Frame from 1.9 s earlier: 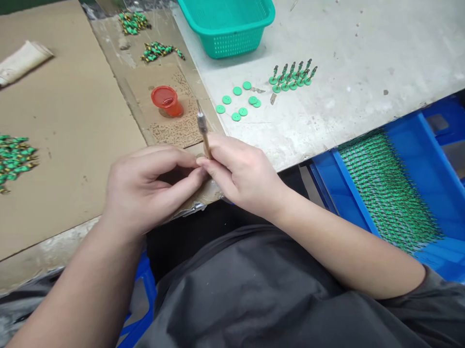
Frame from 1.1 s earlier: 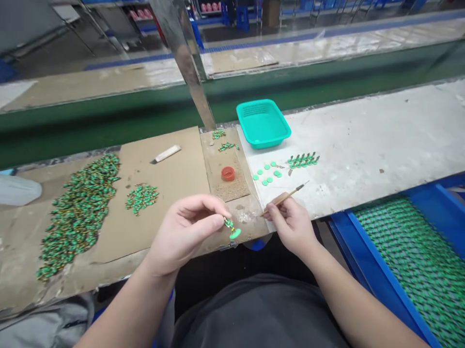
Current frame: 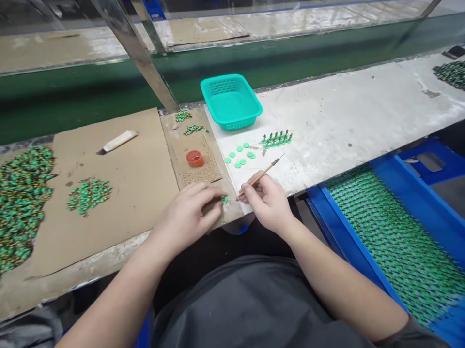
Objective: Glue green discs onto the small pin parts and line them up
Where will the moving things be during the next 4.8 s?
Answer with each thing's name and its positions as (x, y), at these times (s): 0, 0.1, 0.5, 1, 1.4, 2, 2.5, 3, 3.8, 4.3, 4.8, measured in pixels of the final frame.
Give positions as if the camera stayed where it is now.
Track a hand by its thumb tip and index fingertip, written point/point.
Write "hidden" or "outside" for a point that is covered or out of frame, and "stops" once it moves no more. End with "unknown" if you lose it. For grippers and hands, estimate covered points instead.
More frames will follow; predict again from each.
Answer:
wooden glue applicator with needle tip: (260, 176) (260, 176) (251, 179) (243, 184) (229, 183) (268, 173) (263, 179) (261, 181) (315, 186) (322, 187) (323, 188)
green disc: (225, 199) (225, 198) (226, 199) (226, 199) (226, 199) (227, 198) (224, 219) (225, 210) (288, 139) stops
green and gold pin part: (219, 199) (220, 198) (223, 200) (223, 199) (222, 200) (220, 203) (217, 206) (217, 199) (291, 133) (284, 134) (288, 138)
left hand: (219, 201)/(226, 196) (220, 200)/(224, 198) (222, 201)/(223, 202) (222, 201)/(223, 205) (222, 200)/(220, 207) (224, 199)/(226, 195) (220, 195)/(222, 209) (225, 183)/(214, 206) (290, 134)/(289, 138) (290, 134)/(289, 138) (293, 126)/(289, 129)
right hand: (240, 184)/(244, 190) (240, 184)/(244, 190) (233, 192)/(238, 199) (226, 195)/(230, 203) (220, 194)/(225, 202) (248, 182)/(254, 188) (247, 186)/(250, 194) (246, 188)/(248, 195) (302, 188)/(298, 195) (310, 190)/(308, 195) (311, 189)/(307, 195)

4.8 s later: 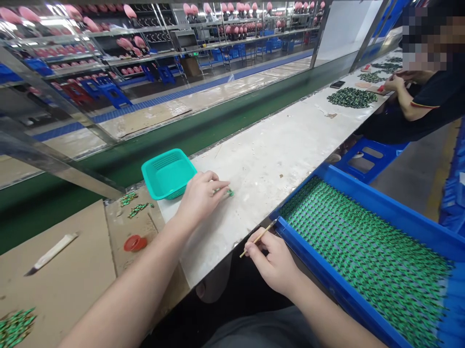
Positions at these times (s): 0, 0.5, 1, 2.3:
wooden glue applicator with needle tip: (259, 237) (238, 240) (233, 278) (159, 281)
left hand: (224, 185)/(226, 186) (199, 216)/(197, 214) (156, 282)/(157, 293) outside
right hand: (247, 244)/(247, 250) (236, 255)/(226, 251) (228, 274)/(213, 280) (145, 281)/(156, 295)

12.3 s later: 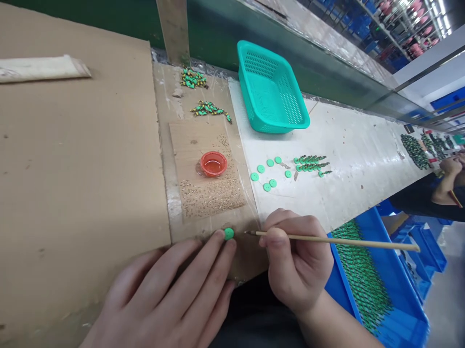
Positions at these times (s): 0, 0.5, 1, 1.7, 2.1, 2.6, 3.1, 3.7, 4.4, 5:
wooden glue applicator with needle tip: (328, 240) (354, 277) (264, 290) (311, 315) (313, 311) outside outside (321, 255) (314, 226) (321, 237)
green and gold pin part: hidden hidden hidden hidden hidden hidden outside (242, 249) (246, 247) (249, 251)
left hand: (228, 287)/(238, 244) (222, 285)/(237, 271) unknown
right hand: (271, 233)/(270, 244) (298, 257)/(292, 262) (237, 266)/(234, 275) (278, 291)/(272, 289) (280, 289)/(275, 291) unknown

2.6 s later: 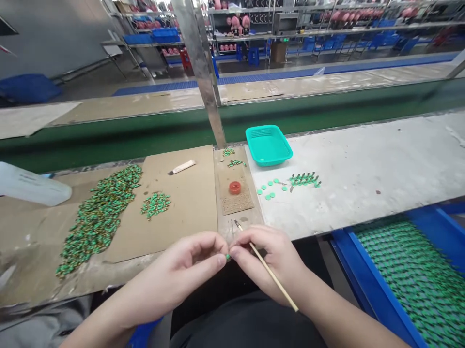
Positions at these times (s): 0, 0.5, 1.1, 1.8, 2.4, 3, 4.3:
wooden glue applicator with needle tip: (265, 265) (281, 264) (281, 222) (284, 211) (286, 216) (279, 215) (275, 208)
green and gold pin part: (227, 257) (248, 253) (246, 224) (250, 226) stops
left hand: (229, 253)/(223, 267) (241, 258)/(244, 256) (243, 224)/(243, 224) (249, 226)/(249, 226) stops
right hand: (230, 250)/(230, 258) (252, 240)/(249, 257) (282, 224)/(271, 211) (276, 216)/(270, 218) (261, 227)/(264, 235) (254, 226)/(261, 238) (256, 220)/(263, 232)

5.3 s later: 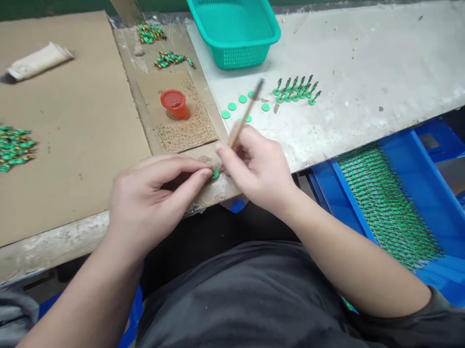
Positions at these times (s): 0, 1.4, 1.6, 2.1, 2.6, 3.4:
wooden glue applicator with needle tip: (243, 121) (266, 149) (266, 154) (342, 173) (357, 172) (368, 168)
green disc: (215, 174) hidden hidden (361, 65) (366, 63) (370, 59)
green and gold pin part: (211, 172) hidden hidden (377, 42) (376, 44) (376, 48)
left hand: (207, 171)/(211, 173) (134, 111)/(143, 161) (186, 113)/(182, 144) (314, 82)/(304, 96) (315, 66)/(303, 78) (238, 122)/(237, 135)
right hand: (218, 146)/(232, 161) (239, 157)/(244, 175) (245, 160)/(250, 178) (323, 175)/(323, 191) (345, 170)/(341, 183) (358, 183)/(374, 126)

